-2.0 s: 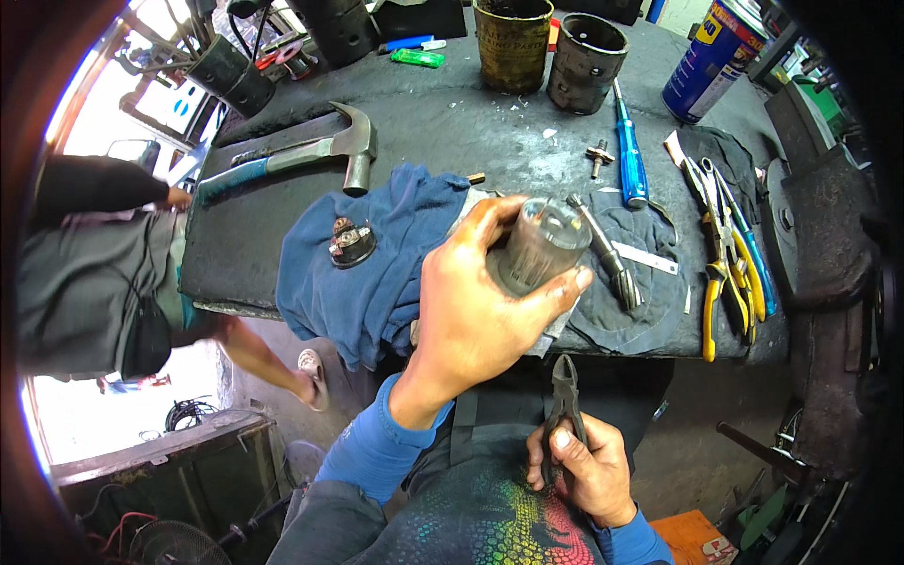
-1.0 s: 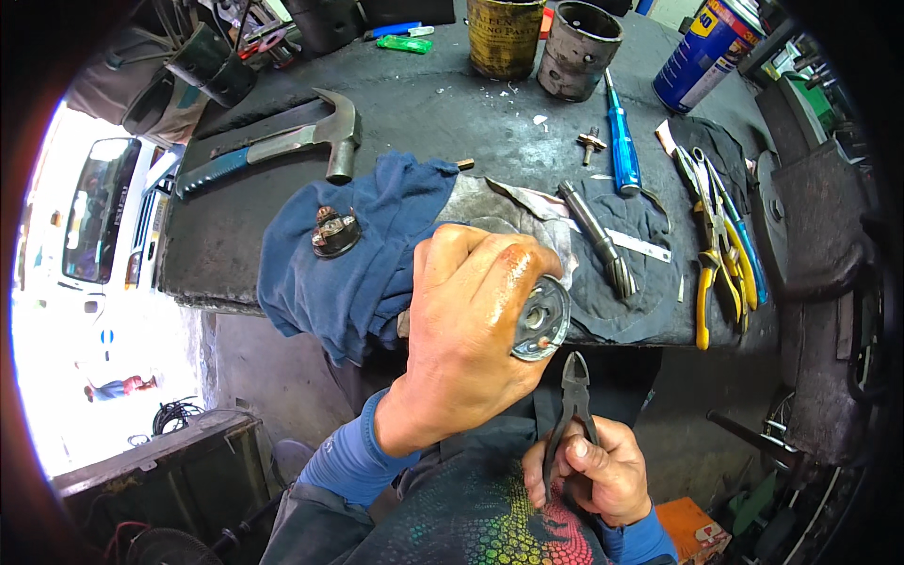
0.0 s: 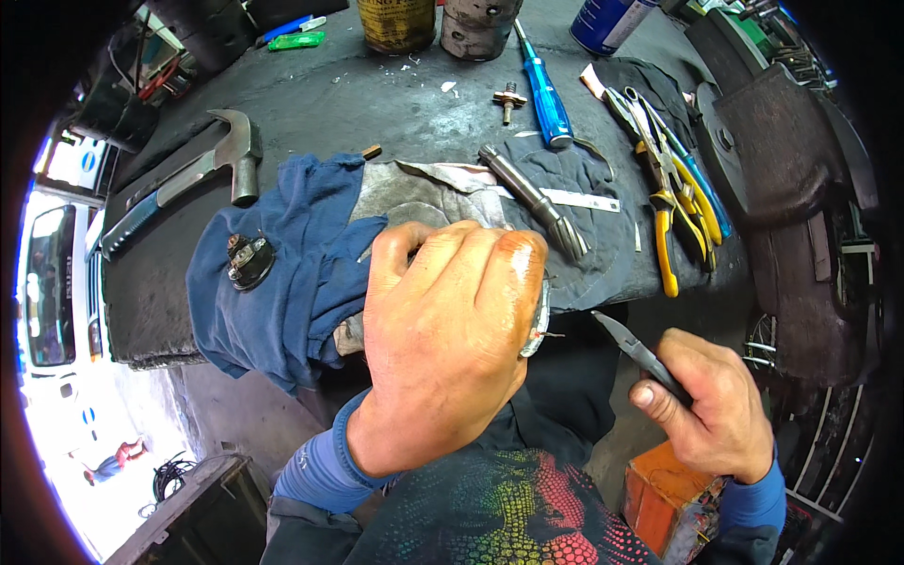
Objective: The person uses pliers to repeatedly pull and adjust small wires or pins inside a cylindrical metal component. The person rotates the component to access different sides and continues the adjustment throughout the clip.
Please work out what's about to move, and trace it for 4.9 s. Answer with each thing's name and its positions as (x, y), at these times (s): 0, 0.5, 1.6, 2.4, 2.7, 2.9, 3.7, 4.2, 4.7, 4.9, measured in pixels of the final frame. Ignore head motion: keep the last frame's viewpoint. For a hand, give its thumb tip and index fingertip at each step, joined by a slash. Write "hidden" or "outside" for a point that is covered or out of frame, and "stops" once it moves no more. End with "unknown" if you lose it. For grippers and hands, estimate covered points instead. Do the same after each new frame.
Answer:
cylindrical metal solenoid housing: (540, 318) (544, 334) (434, 260) (433, 255) (444, 257) (443, 254) (544, 335) (433, 251) (442, 256) (441, 260)
black-handled cutting pliers: (640, 353) (616, 337) (614, 346) (613, 338) (622, 334) (623, 333) (609, 333) (618, 328) (623, 333) (620, 339)
left hand: (505, 312)/(542, 255) (524, 304)/(537, 264) (512, 325)/(552, 264) (507, 325)/(546, 261) (513, 328)/(553, 261) (515, 326)/(552, 260) (511, 308)/(540, 259) (511, 320)/(547, 258) (519, 318)/(553, 258) (518, 321)/(553, 268)
right hand: (623, 400)/(663, 386) (620, 388)/(670, 365) (609, 383)/(649, 371) (600, 374)/(647, 365) (610, 371)/(664, 366) (613, 371)/(666, 364) (573, 372)/(607, 362) (613, 373)/(668, 366) (617, 363)/(662, 343) (616, 365)/(645, 356)

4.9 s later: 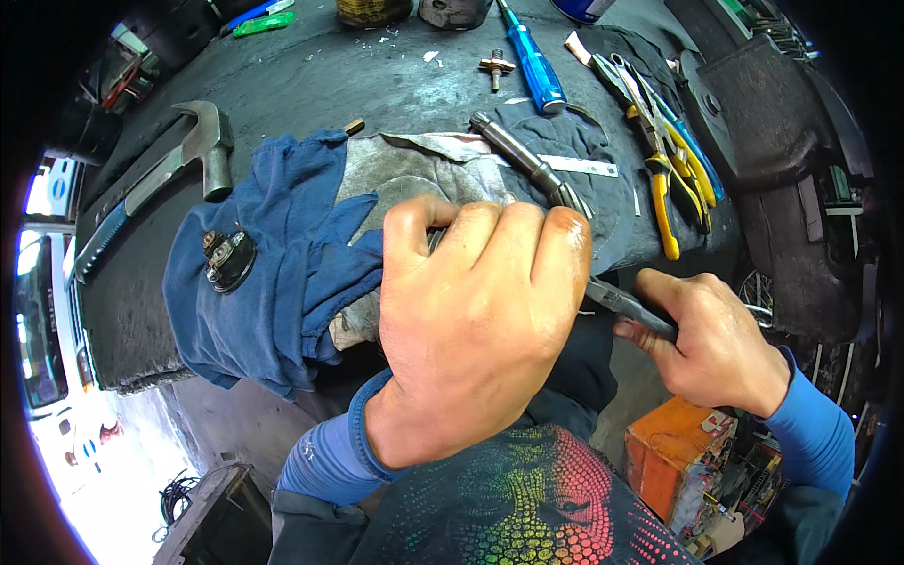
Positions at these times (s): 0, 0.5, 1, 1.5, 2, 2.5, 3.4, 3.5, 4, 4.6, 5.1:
cylindrical metal solenoid housing: (436, 237) (431, 237) (441, 219) (370, 268) (413, 297) (441, 266) (512, 260) (517, 264) (526, 261) (511, 254) (516, 260)
black-handled cutting pliers: (626, 307) (623, 315) (611, 310) (585, 316) (569, 299) (618, 266) (585, 231) (583, 233) (580, 234) (565, 222) (578, 247)
left hand: (523, 295)/(560, 237) (520, 303)/(562, 237) (479, 247)/(462, 186) (414, 329)/(396, 196) (465, 358)/(437, 223) (504, 312)/(466, 229) (520, 287)/(486, 215) (524, 287)/(491, 215) (529, 279)/(495, 203) (523, 273)/(488, 203) (518, 281)/(497, 213)
right hand: (624, 333)/(652, 321) (590, 354)/(617, 345) (601, 354)/(631, 353) (576, 363)/(586, 365) (563, 336)/(574, 305) (594, 306)/(607, 286) (643, 277)/(644, 253) (642, 282)/(642, 254) (629, 276)/(642, 262) (609, 239)/(615, 219) (594, 289)/(609, 270)

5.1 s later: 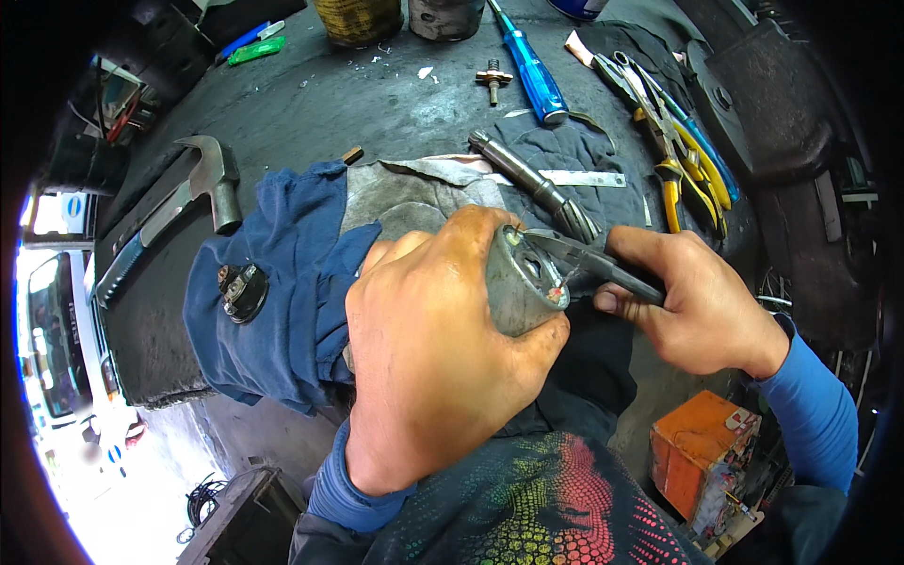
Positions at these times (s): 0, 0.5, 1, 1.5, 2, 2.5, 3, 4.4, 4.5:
cylindrical metal solenoid housing: (521, 281) (515, 278) (511, 278) (510, 273) (494, 270) (497, 273) (502, 272) (490, 278) (491, 278)
black-handled cutting pliers: (588, 260) (578, 237) (572, 237) (568, 228) (576, 242) (569, 224) (566, 228) stops
left hand: (525, 301)/(500, 234) (519, 298)/(488, 235) (518, 297)/(483, 232) (520, 287)/(486, 221) (519, 293)/(482, 231) stops
right hand: (604, 304)/(620, 283) (620, 283)/(644, 260) (628, 278)/(650, 252) (625, 245)/(626, 219) (593, 289)/(608, 251) (636, 259)/(646, 241) (639, 266)/(648, 243) (637, 259)/(644, 237) (640, 255)/(645, 235)

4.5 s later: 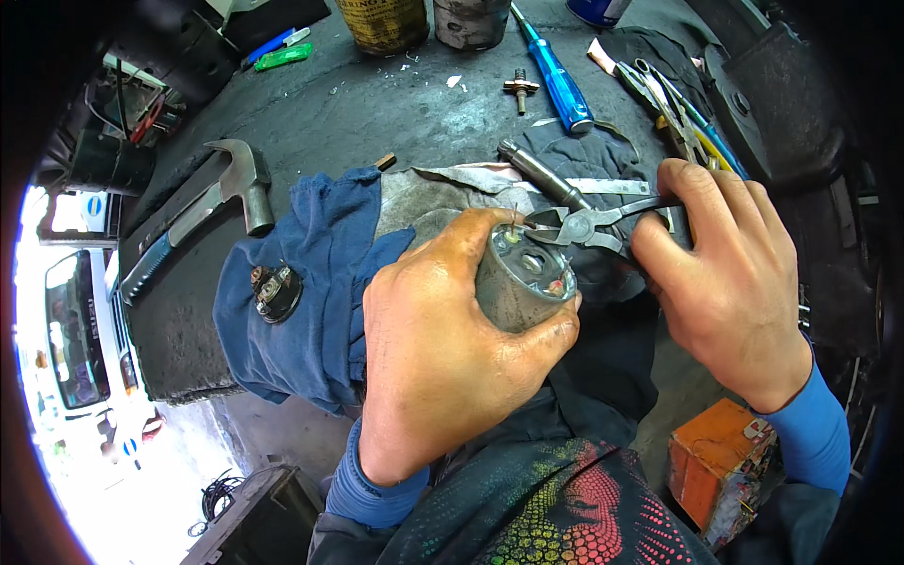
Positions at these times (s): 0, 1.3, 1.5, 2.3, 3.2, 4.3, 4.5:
cylindrical metal solenoid housing: (521, 278) (517, 264) (515, 267) (511, 268) (508, 261) stops
black-handled cutting pliers: (589, 227) (579, 217) (587, 227) (575, 216) (570, 205) stops
left hand: (546, 299)/(507, 232) (547, 288)/(509, 218) (560, 287)/(516, 217) (542, 291)/(505, 222) (546, 288)/(504, 216) (554, 287)/(507, 221) (556, 286)/(507, 217)
right hand: (664, 259)/(669, 239) (644, 232)/(637, 206) (636, 249)/(626, 214) (660, 239)/(654, 223) (647, 218)/(647, 210) (646, 220)/(644, 213) (644, 227)/(644, 221)

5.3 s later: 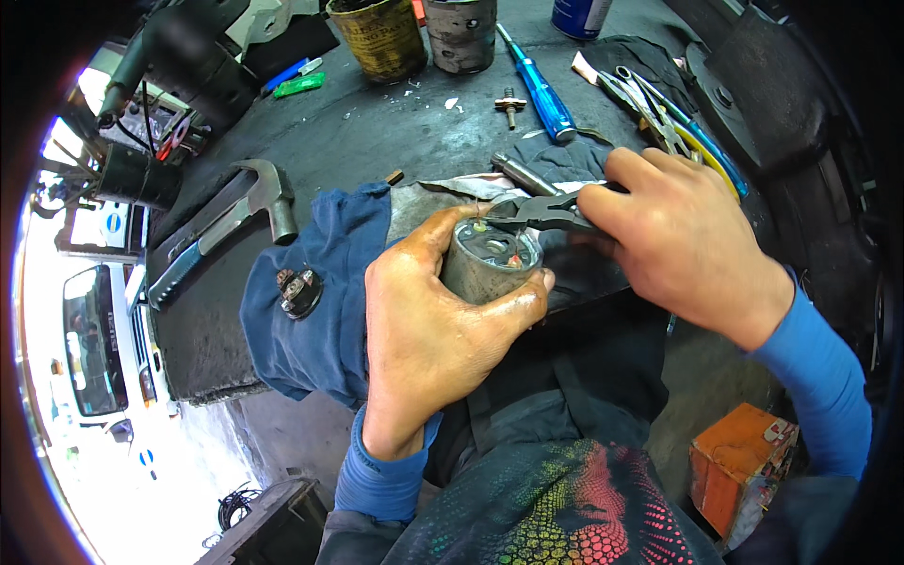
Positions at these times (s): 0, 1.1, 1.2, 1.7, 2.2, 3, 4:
right hand: (604, 235)/(607, 216) (622, 226)/(622, 214) (622, 222)/(620, 203) (614, 214)/(609, 191) (599, 239)/(607, 221) (612, 220)/(614, 215) (586, 234)/(585, 214)

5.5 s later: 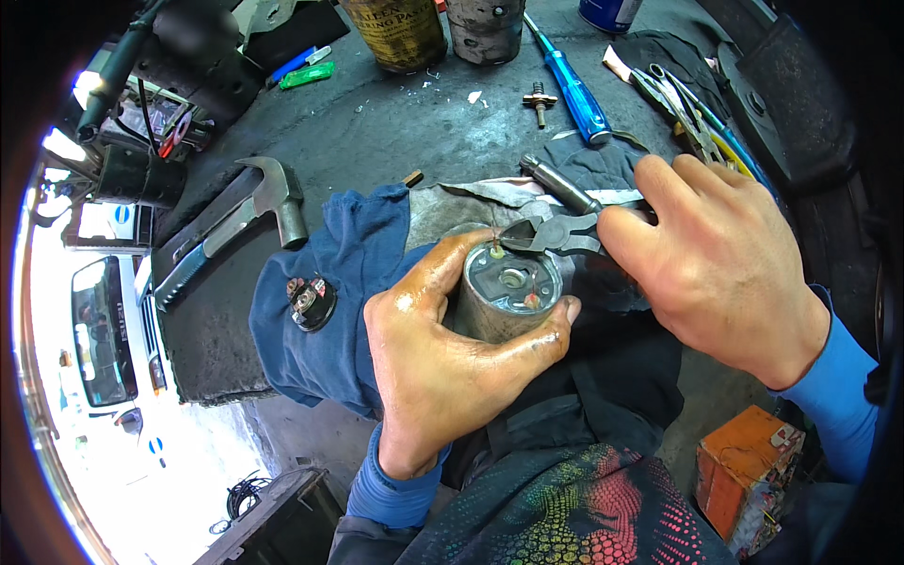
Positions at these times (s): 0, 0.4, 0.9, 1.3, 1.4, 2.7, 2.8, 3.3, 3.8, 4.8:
cylindrical metal solenoid housing: (504, 290) (511, 293) (515, 289) (525, 290) (525, 290) (530, 298) (526, 297) (527, 299) (527, 302) (507, 321)
black-handled cutting pliers: (565, 234) (574, 241) (589, 235) (595, 239) (593, 239) (614, 254) (620, 242) (598, 243) (597, 249) (581, 249)
left hand: (564, 309)/(509, 244) (565, 310)/(511, 240) (564, 314)/(516, 240) (570, 310)/(525, 239) (572, 311)/(526, 239) (568, 322)/(529, 247) (569, 322)/(530, 247) (568, 320)/(525, 240) (566, 327)/(525, 244) (532, 356)/(498, 268)
right hand: (647, 246)/(653, 241) (639, 269)/(651, 250) (637, 269)/(658, 236) (666, 272)/(675, 247) (667, 269)/(674, 249) (643, 285)/(667, 246) (654, 277)/(680, 245) (659, 270)/(675, 246) (654, 269)/(671, 251) (645, 276)/(662, 249)

